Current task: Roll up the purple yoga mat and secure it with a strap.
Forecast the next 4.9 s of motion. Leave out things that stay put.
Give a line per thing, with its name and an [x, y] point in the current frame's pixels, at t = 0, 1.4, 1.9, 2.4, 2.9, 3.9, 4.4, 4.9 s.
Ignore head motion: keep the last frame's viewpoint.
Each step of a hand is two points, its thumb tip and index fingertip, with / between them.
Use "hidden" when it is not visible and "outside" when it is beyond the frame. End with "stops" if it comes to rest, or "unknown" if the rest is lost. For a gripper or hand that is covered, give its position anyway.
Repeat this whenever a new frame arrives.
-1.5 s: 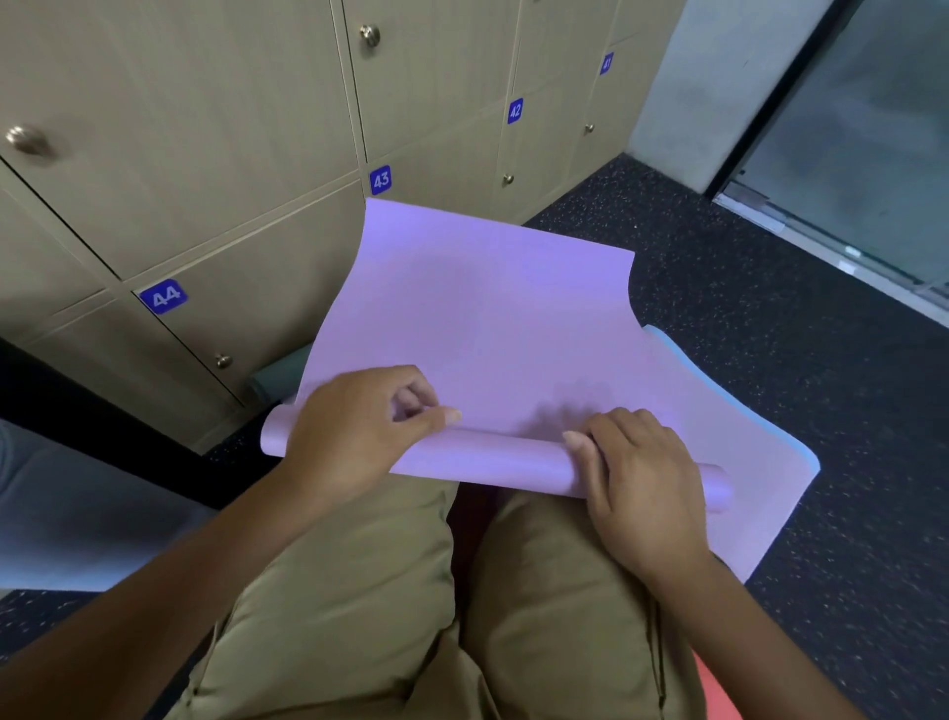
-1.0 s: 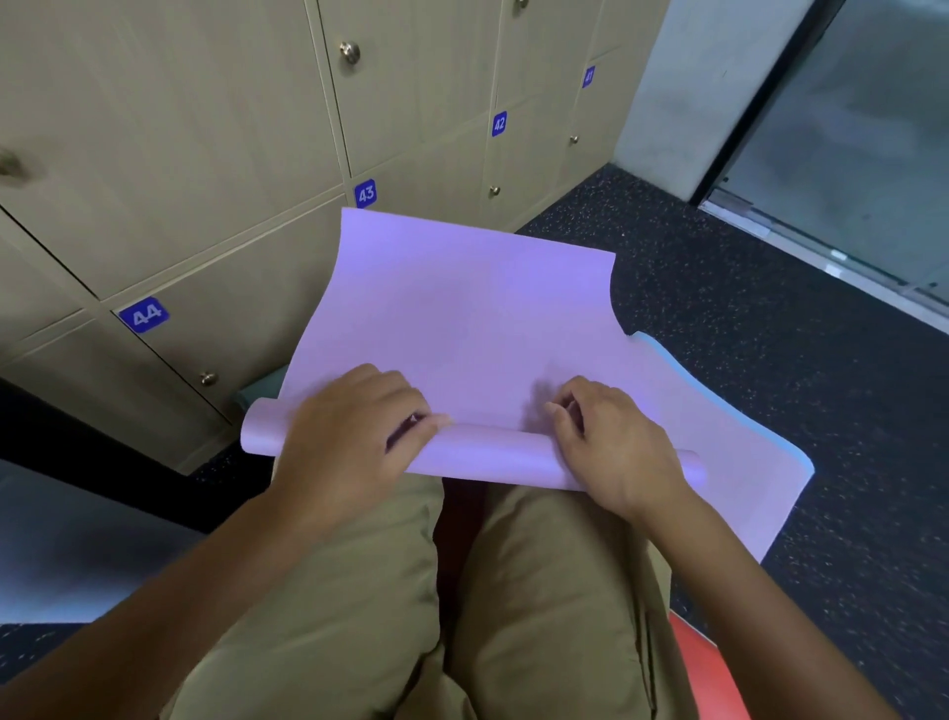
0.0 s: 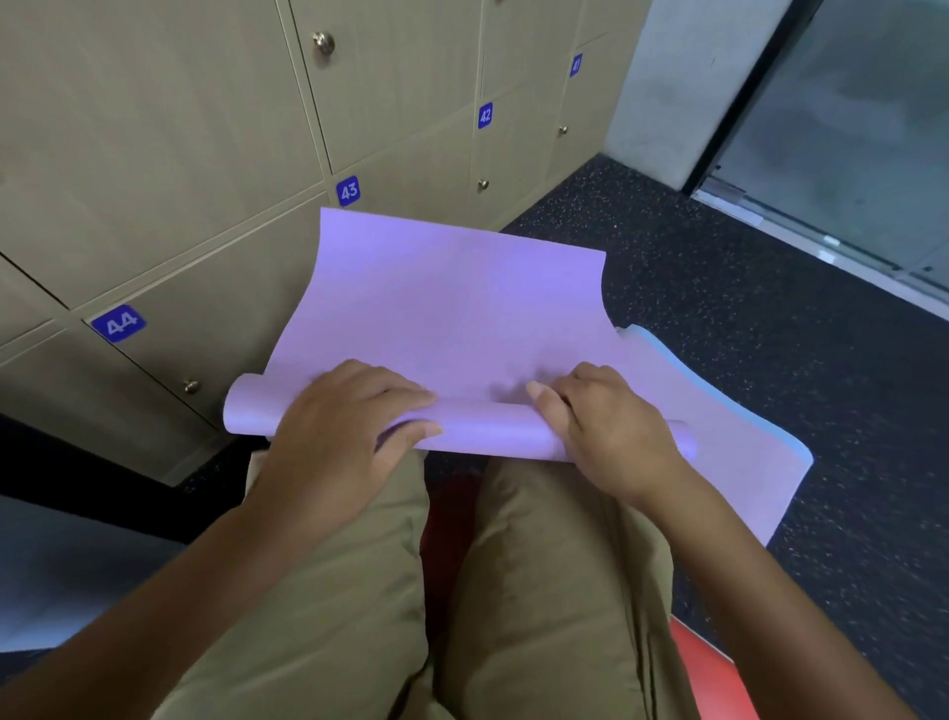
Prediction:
purple yoga mat: [457, 353] [455, 330] [458, 327] [462, 329] [491, 297] [443, 671] [450, 656] [457, 627]
left hand: [435, 422]/[426, 397] [461, 396]/[443, 356] [459, 354]/[429, 340] [464, 384]/[414, 325] [481, 328]/[414, 283] outside outside/[426, 698] outside/[431, 659]
right hand: [537, 385]/[554, 419] [516, 375]/[527, 360] [505, 358]/[523, 353] [488, 378]/[528, 343] [519, 331]/[572, 293] outside outside outside/[544, 661]

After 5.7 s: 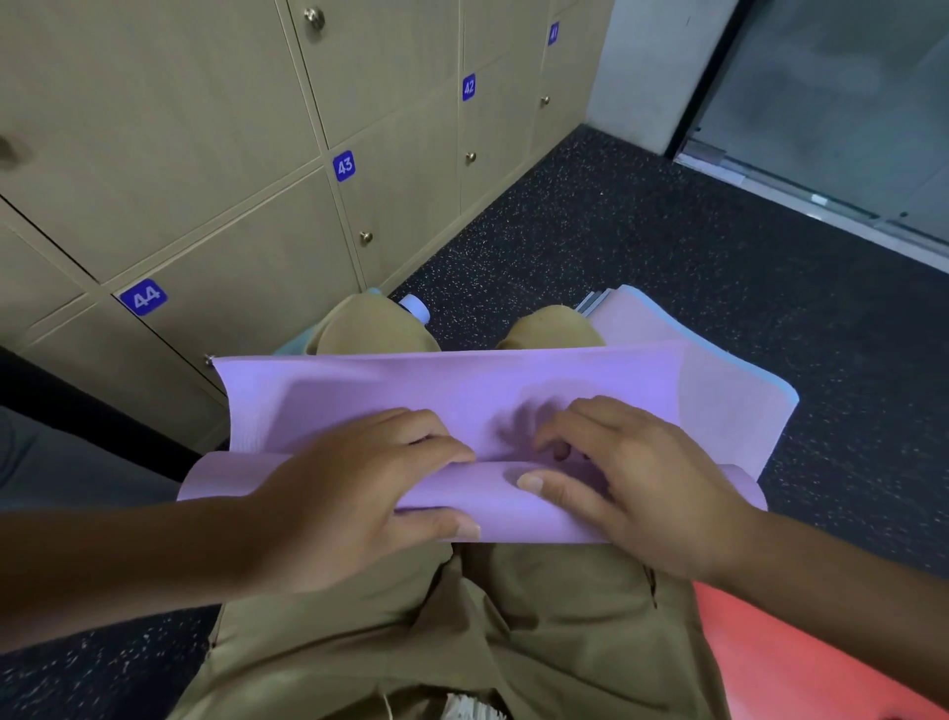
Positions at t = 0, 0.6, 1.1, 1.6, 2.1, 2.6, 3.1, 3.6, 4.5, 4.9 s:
purple yoga mat: [482, 457] [483, 437] [480, 417] [479, 377] [468, 360] [486, 326] [500, 316] [529, 192] [553, 247] [568, 232]
left hand: [478, 523]/[474, 460] [469, 462]/[468, 426] [464, 440]/[461, 395] [465, 371]/[468, 352] [486, 388]/[459, 340] [483, 306]/[469, 295] [508, 365]/[476, 305] [545, 235]/[503, 204] [576, 317]/[557, 262] [637, 259]/[588, 196]
right hand: [527, 476]/[542, 457] [523, 449]/[527, 433] [525, 403]/[543, 400] [519, 357]/[534, 363] [520, 326]/[533, 318] [530, 284]/[535, 304] [545, 265]/[554, 274] [662, 91]/[706, 51] [550, 176]/[609, 43] [584, 175]/[610, 87]

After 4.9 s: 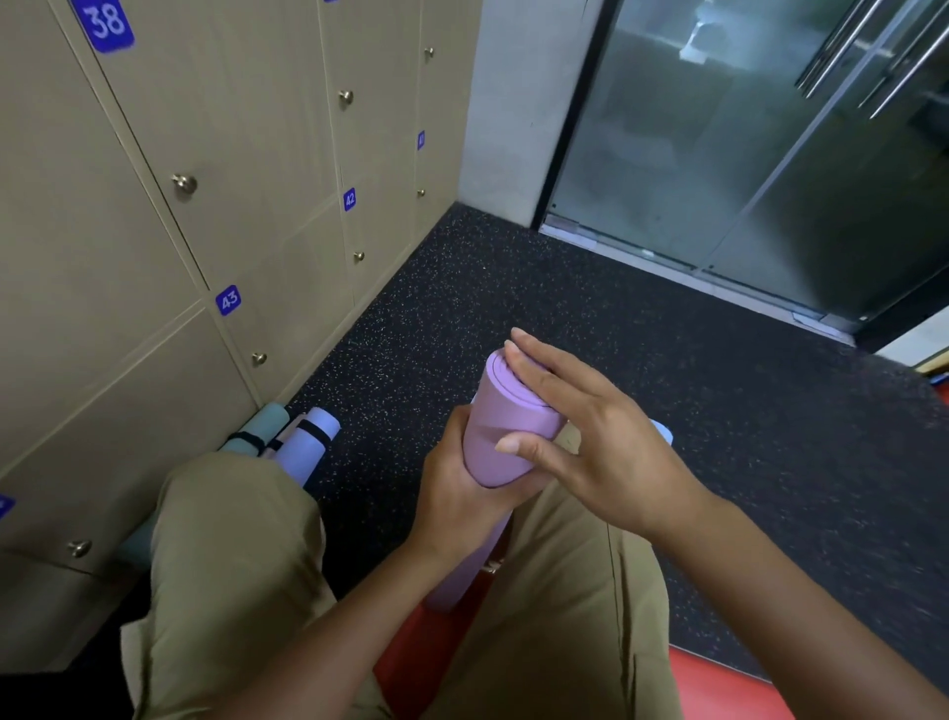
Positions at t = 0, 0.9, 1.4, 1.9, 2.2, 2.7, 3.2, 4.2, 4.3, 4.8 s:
purple yoga mat: [492, 463] [607, 574] [574, 589] [575, 590] [577, 593] [572, 594] [571, 595] stops
black elastic strap: hidden outside outside outside outside outside outside [844, 672] [843, 661] [775, 634]
left hand: [551, 471]/[500, 407] [721, 588]/[669, 537] [733, 621]/[661, 558] [731, 614]/[658, 554] [728, 612]/[655, 554] [729, 609]/[654, 553] [730, 610]/[652, 551] [723, 614]/[651, 551] stops
right hand: [503, 438]/[509, 345] [732, 569]/[736, 506] outside/[806, 714] outside outside outside [806, 704]/[795, 718] [822, 646]/[781, 614] [819, 631]/[772, 594] [745, 625]/[738, 610]

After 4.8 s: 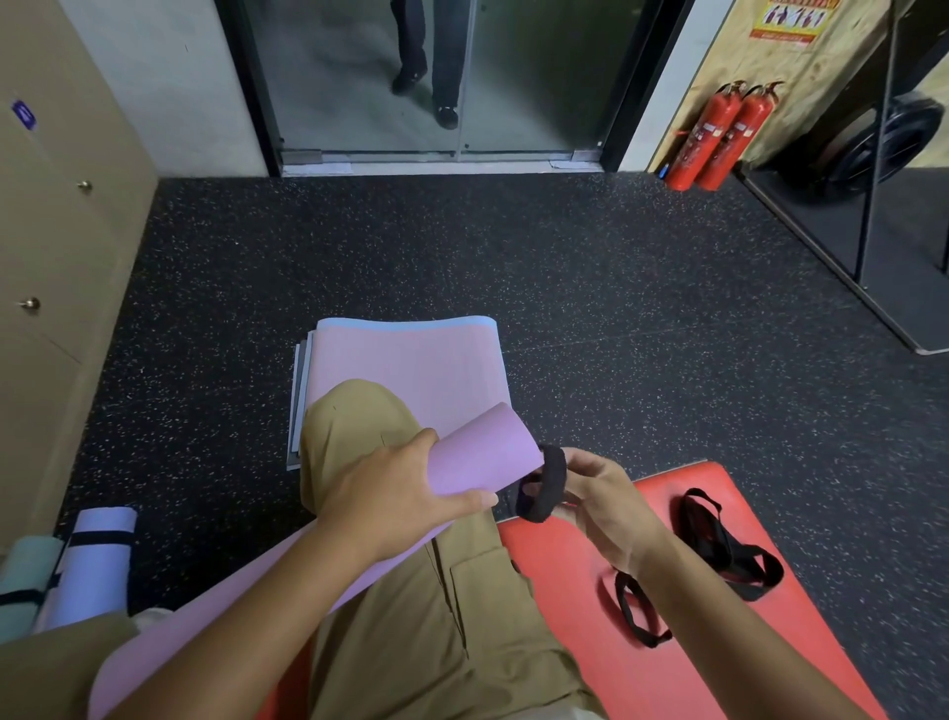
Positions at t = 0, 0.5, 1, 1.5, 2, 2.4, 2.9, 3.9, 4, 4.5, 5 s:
purple yoga mat: [353, 582] [351, 585] [339, 582] [333, 556] [272, 534] [96, 529] outside outside outside outside [13, 524]
black elastic strap: [546, 482] [536, 444] [461, 467] [428, 450] [397, 406] [249, 359] [65, 321] [1, 523] [11, 530] [33, 524] [35, 524]
left hand: [496, 497]/[432, 473] [498, 505]/[436, 473] [477, 500]/[437, 464] [445, 455]/[428, 443] [397, 466]/[383, 405] [256, 426]/[235, 391] [70, 390]/[6, 331] [36, 554]/outside [44, 554]/outside [49, 546]/outside [109, 512]/[81, 530]
right hand: [537, 481]/[530, 470] [515, 473]/[511, 420] [479, 479]/[443, 420] [448, 439]/[436, 387] [413, 363]/[410, 325] [302, 331]/[318, 294] [215, 343]/[219, 337] [243, 415]/[251, 410] [255, 423]/[263, 416] [274, 428]/[280, 419] [302, 464]/[301, 435]

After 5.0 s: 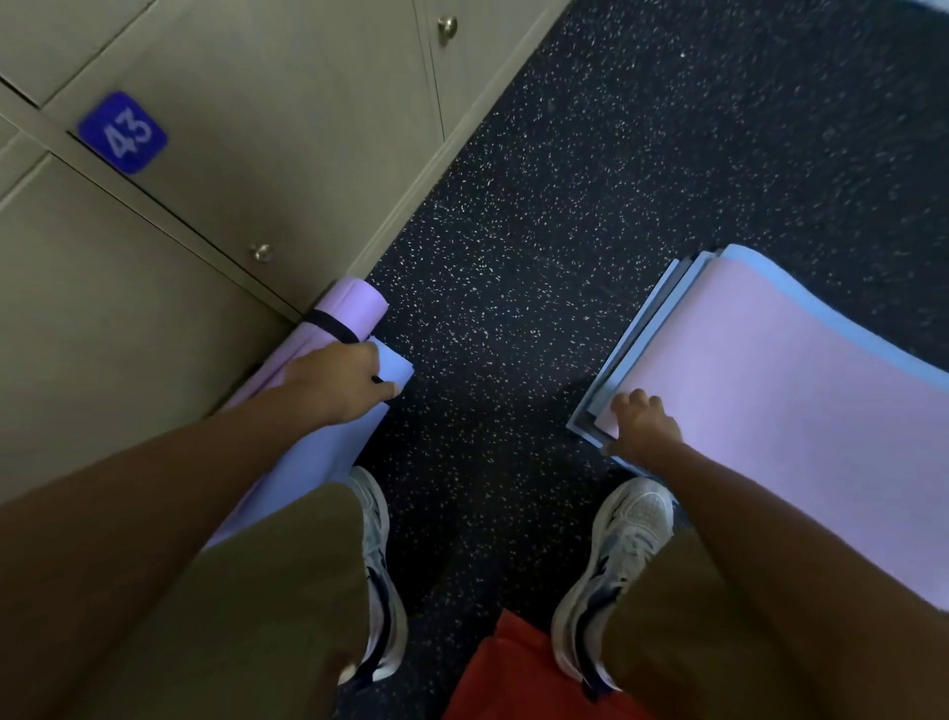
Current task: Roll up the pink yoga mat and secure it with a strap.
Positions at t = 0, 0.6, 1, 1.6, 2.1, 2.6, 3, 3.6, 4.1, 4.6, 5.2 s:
pink yoga mat: [793, 416] [786, 419] [834, 402] outside outside outside [841, 361] [844, 126] [613, 439] [593, 637] outside
left hand: [396, 385]/[362, 385] [430, 401]/[397, 399] [492, 424]/[462, 417] [881, 526]/[801, 483] unknown
right hand: [602, 451]/[621, 407] [617, 431]/[626, 419] [685, 396]/[680, 401] outside unknown

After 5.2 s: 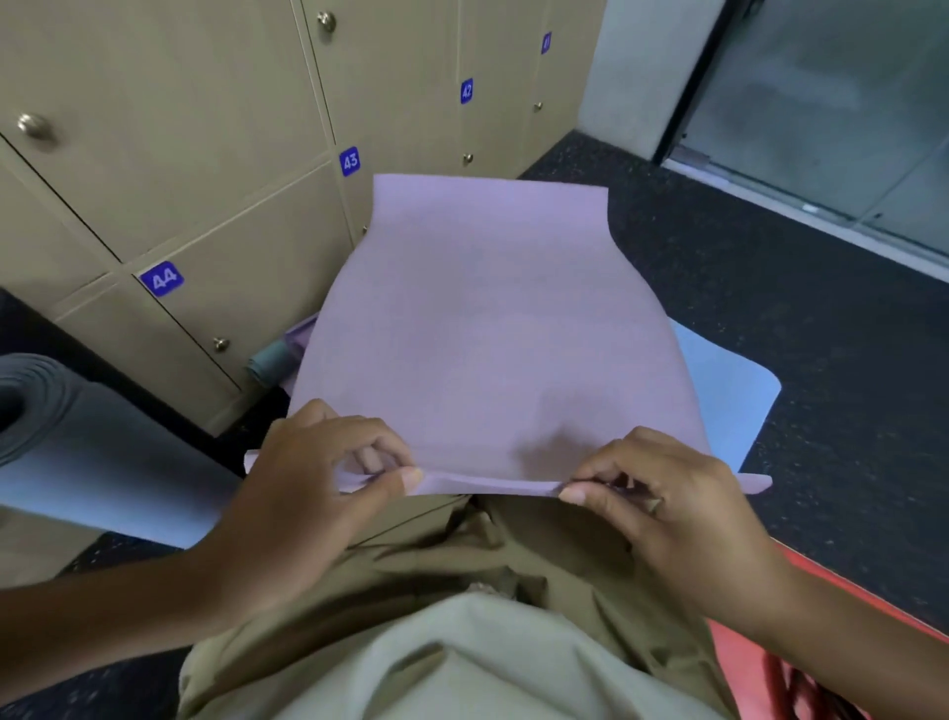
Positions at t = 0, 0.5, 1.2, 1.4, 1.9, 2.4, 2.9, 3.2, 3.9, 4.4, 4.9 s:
pink yoga mat: [489, 349] [489, 341] [492, 339] [495, 342] [493, 331] [491, 318] [492, 314] [491, 308] [494, 304] [491, 289] [493, 283]
left hand: [412, 479]/[414, 459] [424, 463]/[419, 448] [443, 486]/[424, 454] [448, 470]/[416, 446] [450, 445]/[413, 434] [449, 425]/[407, 401] [446, 410]/[387, 408] [444, 398]/[403, 399] [452, 391]/[409, 403] [444, 361]/[409, 381] [446, 340]/[428, 347]
right hand: [564, 485]/[575, 491] [548, 475]/[572, 465] [559, 451]/[580, 460] [544, 494]/[580, 456] [549, 468]/[584, 457] [538, 443]/[589, 445] [535, 433]/[583, 424] [538, 411]/[572, 398] [546, 412]/[584, 419] [551, 393]/[557, 393] [555, 371]/[562, 366]

